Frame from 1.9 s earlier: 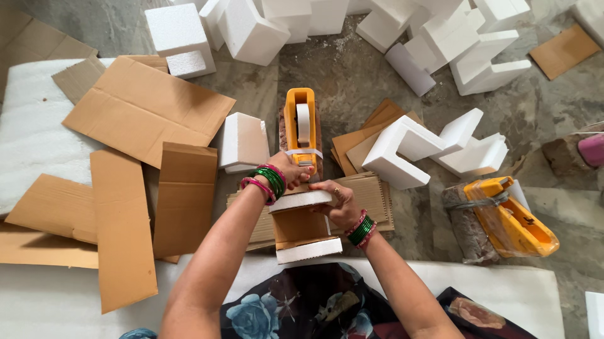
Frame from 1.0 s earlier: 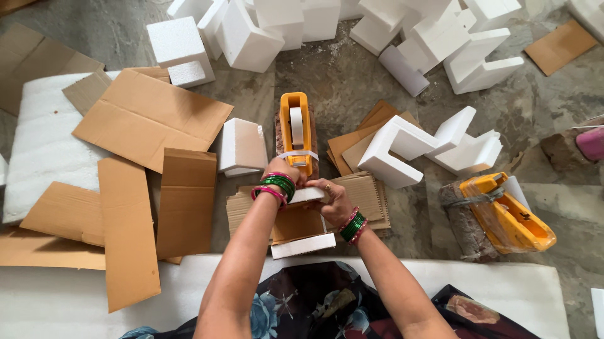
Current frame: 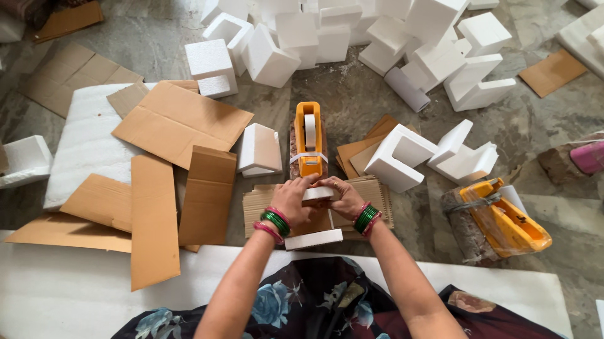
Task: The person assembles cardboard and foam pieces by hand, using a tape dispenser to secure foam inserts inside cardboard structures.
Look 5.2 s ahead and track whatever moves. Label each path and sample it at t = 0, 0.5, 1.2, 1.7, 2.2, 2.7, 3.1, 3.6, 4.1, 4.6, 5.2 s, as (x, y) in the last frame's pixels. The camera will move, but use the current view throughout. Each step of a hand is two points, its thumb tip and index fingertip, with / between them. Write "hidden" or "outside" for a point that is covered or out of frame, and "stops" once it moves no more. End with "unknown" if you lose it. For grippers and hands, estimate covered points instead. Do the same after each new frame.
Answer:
left hand: (311, 213)/(315, 175) (308, 205)/(319, 184) (304, 210)/(319, 191) (299, 201)/(310, 173) (311, 149)/(303, 145) (313, 154)/(312, 153) (305, 218)/(305, 218) (297, 211)/(285, 210) (310, 176)/(304, 181) (305, 189)/(304, 188) (270, 207)/(258, 194)
right hand: (320, 206)/(316, 186) (327, 211)/(318, 166) (334, 182)/(317, 192) (327, 207)/(321, 180) (330, 198)/(330, 186) (326, 201)/(327, 188) (327, 203)/(328, 190) (329, 203)/(329, 189) (324, 204)/(327, 189) (326, 205)/(328, 192) (330, 198)/(336, 183)

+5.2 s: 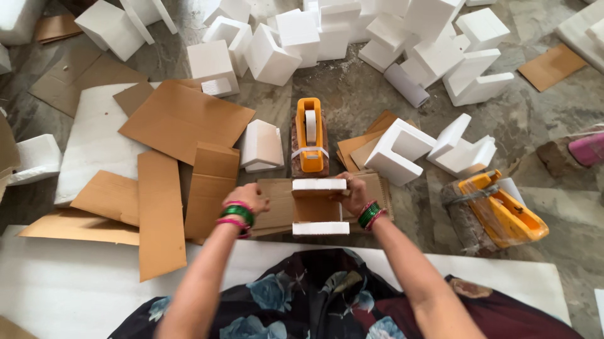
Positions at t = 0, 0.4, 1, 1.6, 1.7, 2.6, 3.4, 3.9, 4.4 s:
cardboard-covered U-shaped foam piece: (318, 206) (392, 209) (390, 210) (387, 214) (379, 212) (320, 197) (323, 211) (314, 208) (316, 208)
left hand: (270, 204)/(258, 192) (188, 281)/(180, 263) (214, 325)/(207, 314) outside/(177, 335) outside/(161, 325) (311, 220)/(283, 198) (312, 239)/(289, 214) (311, 235)/(288, 216) (310, 234)/(286, 216)
right hand: (328, 195)/(333, 180) (420, 209)/(428, 185) (422, 221)/(431, 202) (418, 221)/(425, 203) (410, 217)/(419, 201) (365, 176)/(367, 173) (321, 155)/(323, 160) (319, 192)/(320, 191) (319, 218)/(326, 205)

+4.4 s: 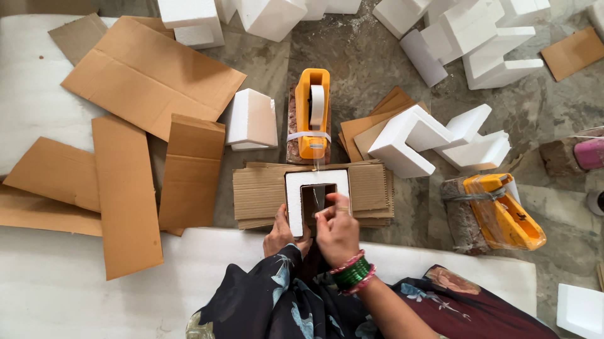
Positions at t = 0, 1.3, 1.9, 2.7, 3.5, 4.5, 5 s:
cardboard-covered U-shaped foam piece: (315, 196) (320, 198) (321, 199) (321, 203) (323, 223) hidden hidden
left hand: (307, 224)/(281, 203) (305, 225)/(283, 201) (305, 226)/(284, 203) (306, 232)/(284, 207) (312, 238)/(292, 208) (315, 244)/(314, 221) (247, 218)/(241, 204)
right hand: (322, 213)/(330, 198) (311, 200)/(306, 194) (300, 207)/(300, 202) (319, 150)/(325, 159) (322, 192)/(321, 179) (549, 223)/(552, 222) (392, 165)/(408, 142)

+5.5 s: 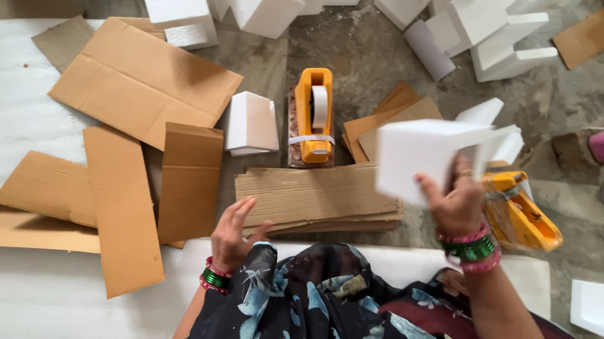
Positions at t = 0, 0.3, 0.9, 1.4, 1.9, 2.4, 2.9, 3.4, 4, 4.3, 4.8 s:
white U-shaped foam piece: (429, 162) (351, 214) (298, 206) (338, 217) (322, 199) stops
creased brown cardboard strip: (191, 183) (191, 183) (191, 183) (191, 183) (191, 183) (191, 183) (191, 183) (191, 183) (191, 183) (191, 183) (189, 164)
left hand: (270, 224)/(252, 199) (343, 289)/(353, 228) (299, 199)/(283, 187) (341, 252)/(361, 221) (312, 221)/(309, 192) (308, 204)/(312, 183) (300, 189)/(289, 165) (274, 211)/(243, 195) (302, 228)/(295, 227) (298, 223)/(282, 221) (183, 193)/(168, 191)
right hand: (422, 177)/(437, 159) (343, 242)/(336, 207) (419, 186)/(414, 176) (364, 210)/(403, 188) (370, 199)/(397, 184) (381, 201)/(389, 189) (334, 198)/(353, 166) (335, 203)/(355, 173) (328, 199)/(347, 157) (302, 233)/(342, 164) (301, 230)/(340, 166)

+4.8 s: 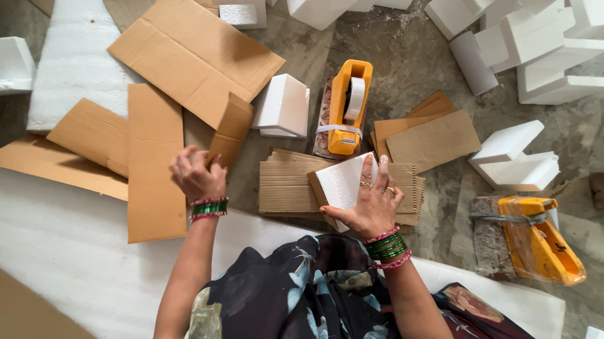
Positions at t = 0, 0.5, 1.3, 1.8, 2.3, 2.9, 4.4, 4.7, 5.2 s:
white U-shaped foam piece: (344, 186) (349, 186) (343, 185) (345, 186) (344, 182) (344, 186) hidden hidden (367, 171)
creased brown cardboard strip: (227, 135) (285, 161) (220, 199) (225, 186) (148, 159) (194, 176) (352, 189) (344, 191) (344, 187)
left hand: (219, 160)/(206, 155) (248, 151)/(245, 136) (236, 206)/(241, 183) (233, 206)/(201, 169) (149, 173)/(168, 155) (152, 200)/(215, 166) (356, 178)/(348, 148) (334, 184)/(311, 141) (332, 181)/(325, 155)
right hand: (323, 212)/(371, 155) (326, 213)/(375, 155) (320, 209)/(370, 154) (321, 210)/(372, 155) (321, 207)/(371, 153) (321, 209)/(372, 155) (378, 186)/(386, 169) (378, 186)/(384, 172) (353, 193)/(374, 174)

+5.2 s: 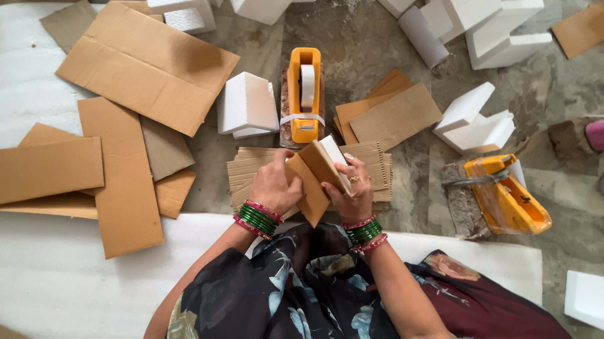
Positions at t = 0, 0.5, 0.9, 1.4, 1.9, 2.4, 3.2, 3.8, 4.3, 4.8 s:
white U-shaped foam piece: (330, 160) (319, 177) (317, 180) (317, 177) (309, 170) (309, 174) (312, 181) (313, 179) (315, 177) (308, 188)
creased brown cardboard strip: (311, 179) (314, 174) (312, 178) (314, 178) (308, 170) (307, 173) (312, 180) (313, 178) (315, 176) (310, 194)
ribbed corrugated cardboard sheet: (245, 186) (245, 186) (245, 186) (245, 186) (245, 186) (245, 186) (263, 199) (265, 198) (247, 186) (247, 186)
left hand: (296, 175)/(286, 149) (297, 166)/(293, 167) (296, 155)/(283, 136) (300, 159)/(289, 154) (315, 225)/(311, 217) (313, 219)/(304, 221) (253, 210)/(234, 203) (278, 222)/(251, 208) (306, 230)/(282, 193) (287, 199)/(303, 168)
right hand: (321, 183)/(338, 162) (329, 185)/(333, 164) (330, 181)/(336, 166) (328, 174)/(338, 164) (326, 176)/(338, 163) (326, 181)/(343, 152) (333, 184)/(347, 161) (333, 182)/(348, 160) (336, 179)/(350, 157) (325, 177)/(310, 154)

